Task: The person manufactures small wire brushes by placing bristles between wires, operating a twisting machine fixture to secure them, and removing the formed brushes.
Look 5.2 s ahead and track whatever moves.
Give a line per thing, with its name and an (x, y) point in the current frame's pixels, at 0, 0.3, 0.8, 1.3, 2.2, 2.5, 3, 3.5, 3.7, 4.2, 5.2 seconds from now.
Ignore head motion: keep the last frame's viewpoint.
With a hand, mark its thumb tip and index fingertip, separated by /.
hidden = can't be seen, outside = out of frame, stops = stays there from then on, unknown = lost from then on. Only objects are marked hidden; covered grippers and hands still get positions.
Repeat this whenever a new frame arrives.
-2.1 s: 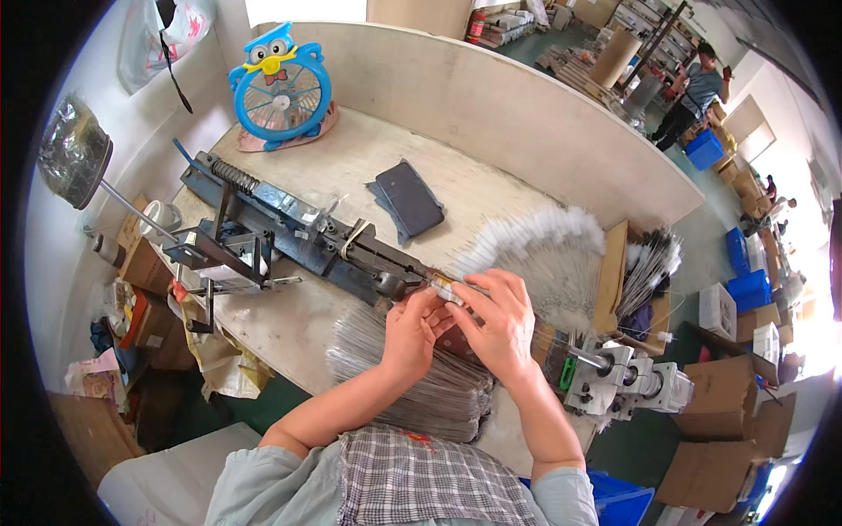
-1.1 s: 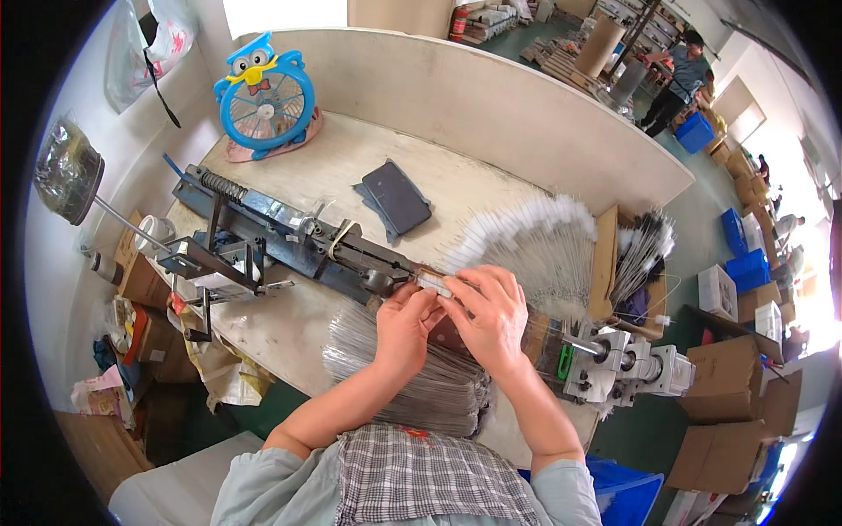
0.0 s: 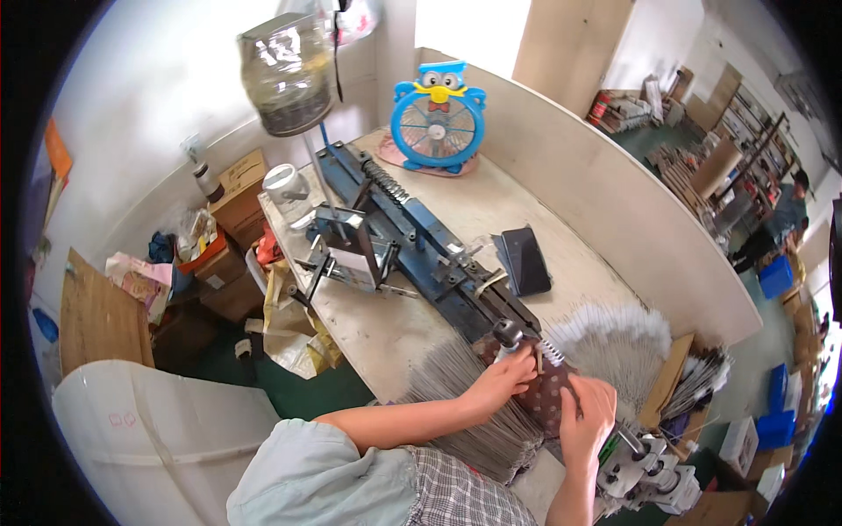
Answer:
white-handled clamp lever: (503, 354) (504, 372) (504, 372) (504, 372) (504, 372) (504, 372) (504, 372) (504, 372) (504, 372) (506, 365) (484, 353)
white-bristled wire brush: (554, 355) (554, 355) (554, 355) (554, 355) (554, 355) (554, 355) (554, 355) (554, 355) (554, 355) (554, 355) (529, 377)
black bristle dispenser crank: (303, 297) (303, 297) (303, 297) (303, 297) (303, 297) (303, 297) (303, 297) (265, 269) (276, 266) (301, 297) (301, 297)
left hand: (524, 354)/(535, 356) (375, 313)/(377, 307) (384, 300)/(382, 292) (389, 298)/(389, 292) (384, 308)/(388, 297) (385, 302)/(388, 291) (381, 300)/(381, 291) (270, 262)/(276, 278) (276, 262)/(284, 277) (514, 372)/(511, 365) (576, 402)/(581, 401)
right hand: (568, 391)/(574, 381) (539, 424)/(541, 417) (524, 429)/(527, 423) unknown

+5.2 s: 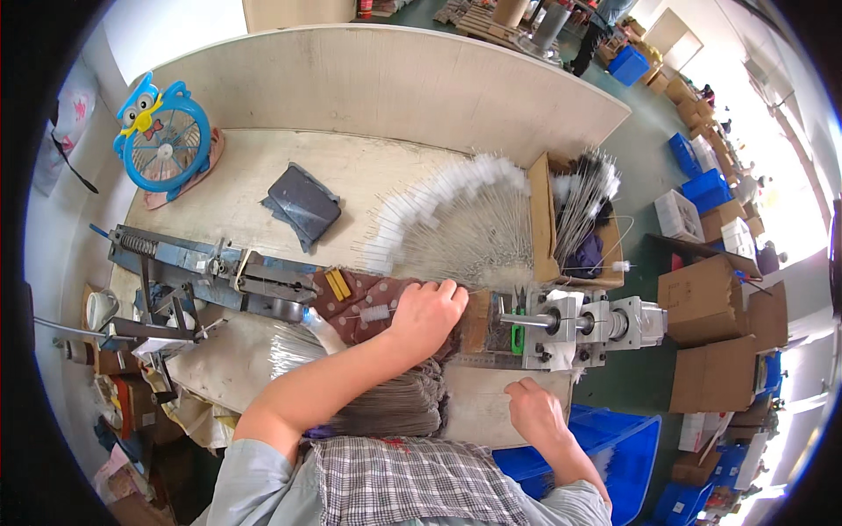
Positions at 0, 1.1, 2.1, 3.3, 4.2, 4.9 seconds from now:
small brass bristle guide: (338, 284) (338, 284) (340, 277) (374, 323) (387, 294) (368, 295)
white-bristled wire brush: (383, 313) (416, 240) hidden hidden hidden hidden
white-bristled wire brush: hidden (472, 295) (461, 313) (461, 313) (344, 287) (349, 292)
left hand: (448, 307)/(452, 303) (445, 275)/(452, 257) (342, 331)/(332, 342) (214, 334)/(222, 336) (342, 300)/(353, 300) (314, 295)/(348, 291)
right hand: (516, 402)/(508, 395) (481, 315)/(484, 308) (336, 297)/(339, 291) (372, 332)/(366, 319) (404, 301)/(404, 290) (348, 306)/(349, 280)

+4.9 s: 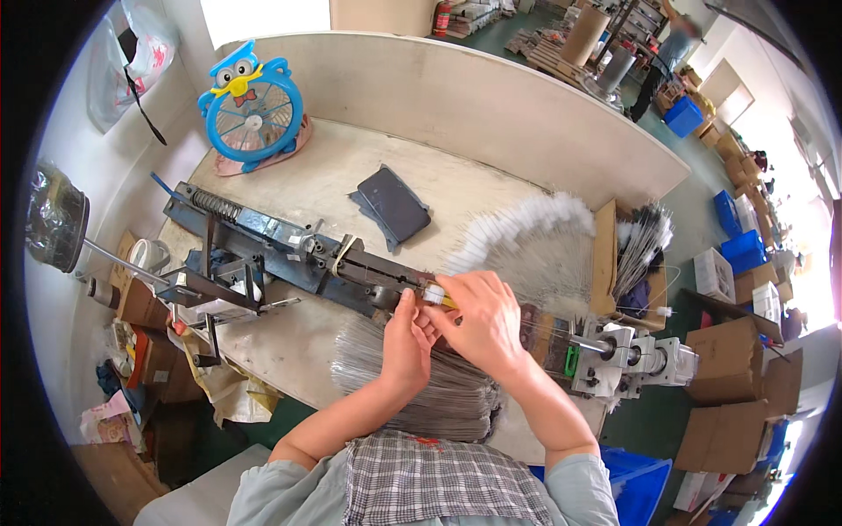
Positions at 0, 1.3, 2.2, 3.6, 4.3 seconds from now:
small brass bristle guide: (446, 301) (437, 285) (438, 284) (436, 309) (436, 309)
white-bristled wire brush: (434, 295) (434, 297) (439, 296) (458, 303) (458, 303)
left hand: (403, 292)/(435, 294) (417, 302)/(431, 296) (434, 302)/(434, 296) (407, 312)/(418, 299) (204, 336)/(179, 340)
right hand: (437, 307)/(444, 283) (443, 311)/(444, 292) (453, 311)/(456, 295) (471, 360)/(475, 337) (493, 496)/(508, 478)

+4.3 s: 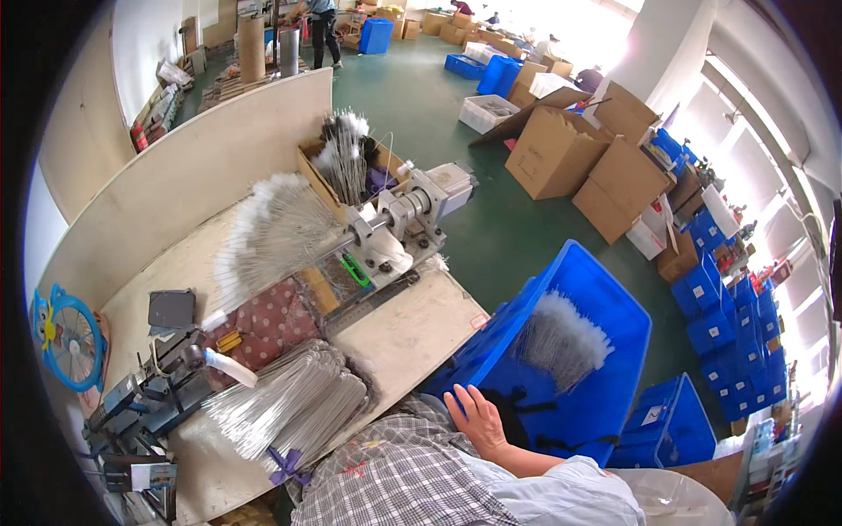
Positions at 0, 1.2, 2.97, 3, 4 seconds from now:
left hand: (178, 519)/outside (200, 475)/(207, 472) (232, 447)/(237, 449) (236, 451)/(241, 452) (329, 515)/(327, 514)
right hand: (464, 417)/(448, 395) (444, 411)/(444, 410) (438, 434)/(442, 435) (434, 431)/(437, 427) (435, 366)/(431, 365)

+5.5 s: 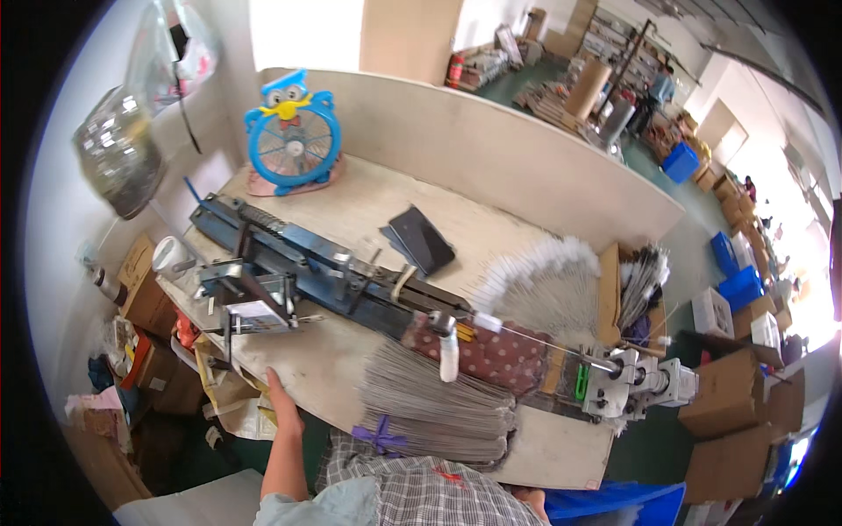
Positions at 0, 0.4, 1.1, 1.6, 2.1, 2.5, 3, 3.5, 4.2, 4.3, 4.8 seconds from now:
white-handled clamp lever: (449, 356) (449, 356) (433, 335) (415, 342) (415, 342) (415, 342) (415, 342) (376, 315) (445, 348) (436, 342) (428, 350)
white-bristled wire brush: (493, 325) (493, 325) (493, 325) (536, 347) (494, 313) hidden hidden hidden hidden hidden hidden
left hand: (270, 369)/(286, 363) (259, 380)/(265, 383) (439, 313)/(454, 327) (531, 374)/(535, 363) (554, 334)/(552, 333) (482, 370)/(495, 360) (429, 375)/(432, 369) (371, 308)/(400, 336) (461, 351)/(455, 352) (450, 356)/(441, 353) (309, 328)/(315, 333)
right hand: (524, 479)/(512, 468) (518, 428)/(519, 426) (506, 392)/(511, 388) (521, 403)/(517, 394) (522, 414)/(519, 402) (576, 368)/(575, 360) (560, 352)/(561, 347) (451, 318)/(456, 316) (454, 316)/(458, 316) (457, 317)/(459, 314) (464, 342)/(462, 326)

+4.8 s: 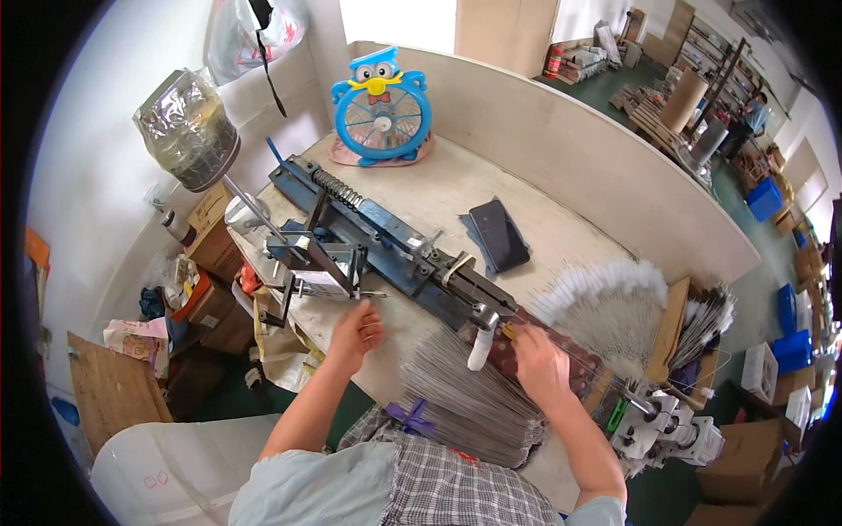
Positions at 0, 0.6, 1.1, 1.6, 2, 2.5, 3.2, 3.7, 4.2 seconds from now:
small brass bristle guide: (509, 331) (521, 338) (521, 370) (554, 346) (570, 350) (523, 316) (524, 331) (523, 321) (521, 317)
wire stem with white bristles: (579, 362) (579, 362) (579, 362) (579, 362) (538, 344) (510, 321) (511, 325) (517, 327) (519, 329)
black bristle dispenser crank: (272, 320) (288, 325) stops
left hand: (367, 303)/(372, 308) (318, 322)/(312, 315) (373, 296)/(380, 307) (436, 336)/(440, 343) (541, 348)/(547, 352) (513, 327)/(518, 334) (495, 318)/(516, 327) (513, 329)/(518, 325) (508, 328)/(516, 330)
right hand: (514, 347)/(516, 331) (516, 347)/(522, 335) (536, 376)/(531, 361) (572, 358)/(571, 340) (577, 357)/(575, 347) (543, 322)/(545, 315) (519, 335)/(530, 314) (536, 345)/(538, 331) (529, 344)/(536, 325)

